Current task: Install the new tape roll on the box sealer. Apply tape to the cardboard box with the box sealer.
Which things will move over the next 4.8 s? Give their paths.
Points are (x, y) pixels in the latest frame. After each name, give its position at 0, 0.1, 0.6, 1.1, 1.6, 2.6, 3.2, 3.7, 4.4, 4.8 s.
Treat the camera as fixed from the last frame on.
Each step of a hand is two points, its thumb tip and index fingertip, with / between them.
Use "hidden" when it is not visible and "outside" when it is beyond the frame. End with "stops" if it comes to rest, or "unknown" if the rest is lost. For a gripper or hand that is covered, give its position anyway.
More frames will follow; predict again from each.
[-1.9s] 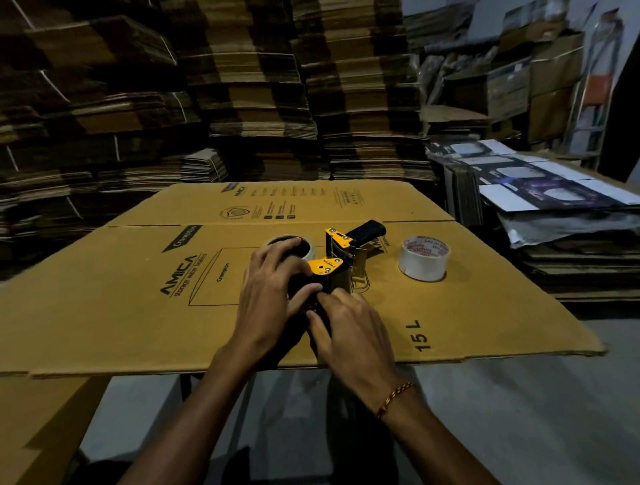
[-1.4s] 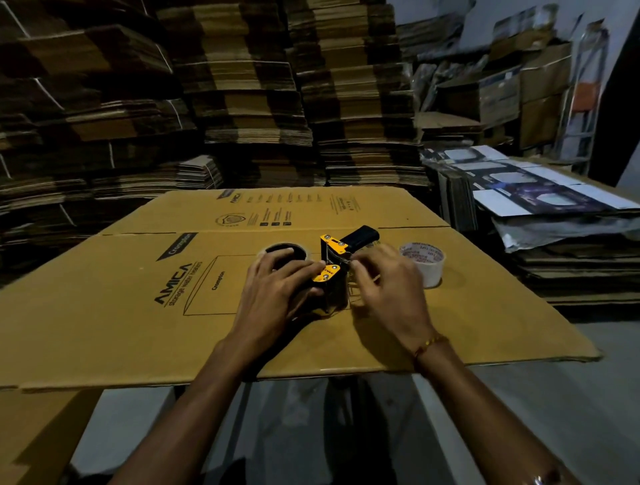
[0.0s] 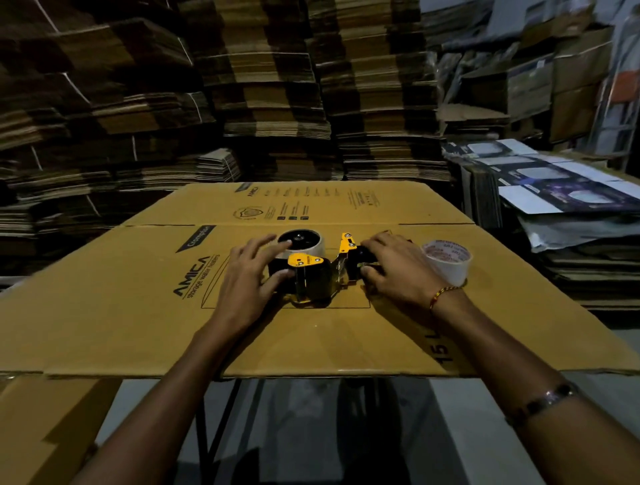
yellow and black box sealer with tape roll: (322, 265) (321, 264) (306, 266) (301, 249) (324, 235) (355, 300) (347, 321) (355, 298) (424, 286) (436, 306)
left hand: (286, 272)/(287, 239) (280, 267)/(265, 232) (279, 228)/(275, 259) (266, 230)/(267, 227) (264, 249)/(269, 261) (317, 258)/(331, 288) (321, 247)/(317, 300) (323, 241)/(333, 290) (380, 311)/(390, 322) (366, 313)/(378, 310)
right hand: (363, 264)/(362, 241) (358, 263)/(360, 244) (335, 266)/(345, 273) (325, 258)/(328, 261) (347, 250)/(354, 255) (375, 350)/(410, 333) (375, 385)/(398, 379) (379, 337)/(397, 332) (466, 296)/(481, 297) (482, 328)/(497, 321)

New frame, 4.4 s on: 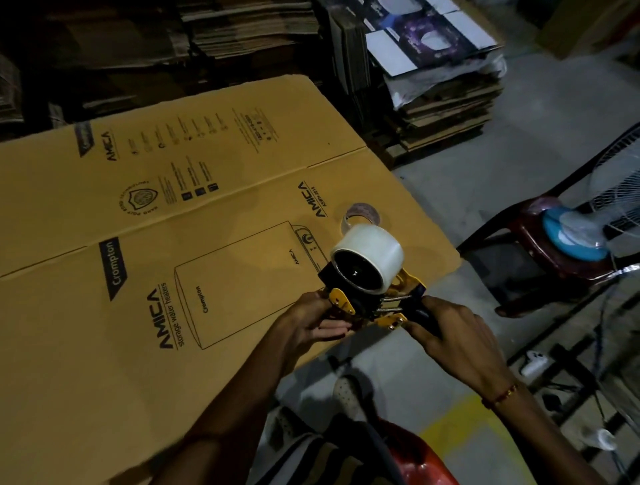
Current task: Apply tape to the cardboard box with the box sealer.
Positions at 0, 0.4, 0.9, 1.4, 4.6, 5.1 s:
yellow and black box sealer with tape roll: (370, 291) (377, 297) (369, 308) (369, 312) hidden hidden
left hand: (342, 305)/(346, 302) (329, 301)/(336, 296) (321, 296)/(330, 293) (324, 314)/(325, 295) unknown
right hand: (405, 323)/(409, 313) (410, 326)/(414, 313) (396, 339)/(404, 330) (397, 346)/(405, 333) unknown

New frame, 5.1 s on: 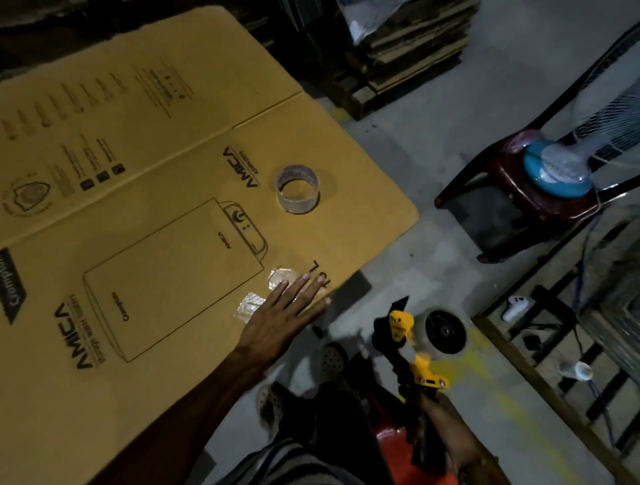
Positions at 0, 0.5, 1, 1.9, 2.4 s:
yellow and black box sealer with tape roll: hidden (390, 306) (286, 283) (174, 204) (130, 226)

